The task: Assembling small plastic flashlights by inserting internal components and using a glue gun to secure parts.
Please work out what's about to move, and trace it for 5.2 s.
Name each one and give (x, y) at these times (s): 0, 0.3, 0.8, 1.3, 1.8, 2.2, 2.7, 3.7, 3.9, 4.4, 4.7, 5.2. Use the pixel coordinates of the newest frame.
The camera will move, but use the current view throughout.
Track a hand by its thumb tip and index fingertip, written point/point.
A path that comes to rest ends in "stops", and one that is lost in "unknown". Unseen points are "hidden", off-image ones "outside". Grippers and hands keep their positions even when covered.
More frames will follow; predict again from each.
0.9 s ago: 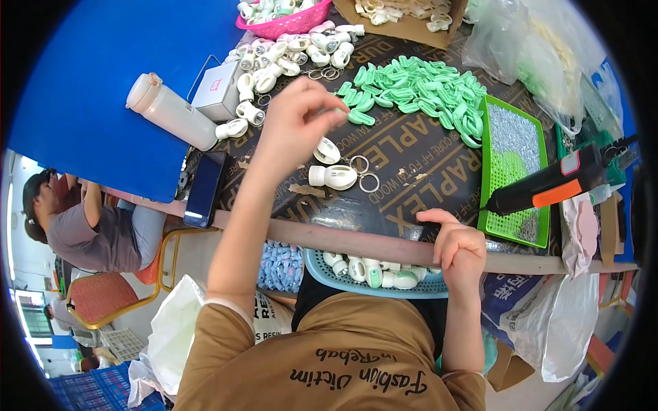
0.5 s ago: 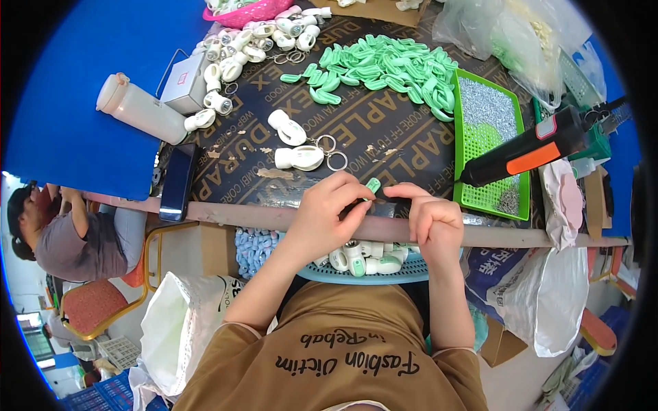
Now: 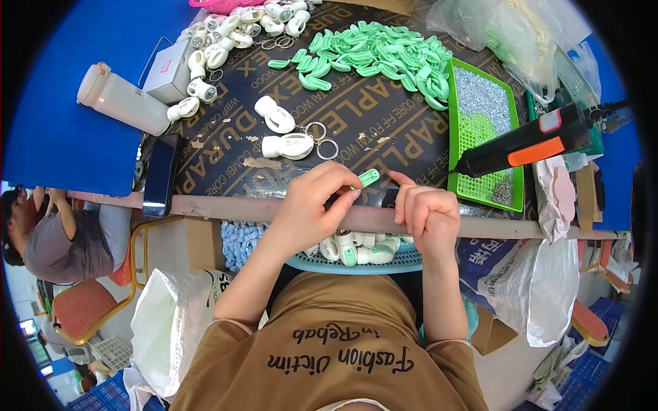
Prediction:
small mint-green plastic lever piece: (367, 179) (373, 187) (370, 183) (371, 182) (359, 203) hidden hidden hidden hidden hidden hidden hidden
left hand: (353, 194)/(355, 186) (357, 205)/(359, 197) (358, 202)/(359, 194) (359, 202)/(360, 196) (354, 206)/(355, 201) (359, 226)/(400, 195) (363, 228)/(398, 206) (346, 195)/(375, 171) (342, 195)/(373, 175) (350, 192)/(374, 160) (343, 191)/(371, 166) (341, 191)/(370, 170)
right hand: (415, 222)/(421, 234) (410, 209)/(405, 214) (415, 194)/(411, 194) (406, 189)/(438, 137) (396, 186)/(422, 134) (392, 189)/(414, 137) (392, 193)/(416, 133) (393, 195)/(367, 173) (391, 197)/(365, 178) (376, 211)/(358, 198) stops

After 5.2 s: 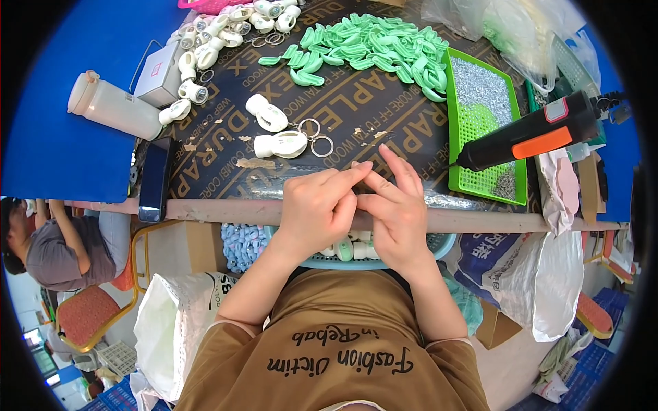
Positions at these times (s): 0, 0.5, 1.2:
left hand: (339, 188)/(368, 166) (339, 188)/(367, 166) (333, 141)/(351, 126)
right hand: (373, 208)/(357, 199) (373, 208)/(357, 201) (373, 199)/(371, 175)

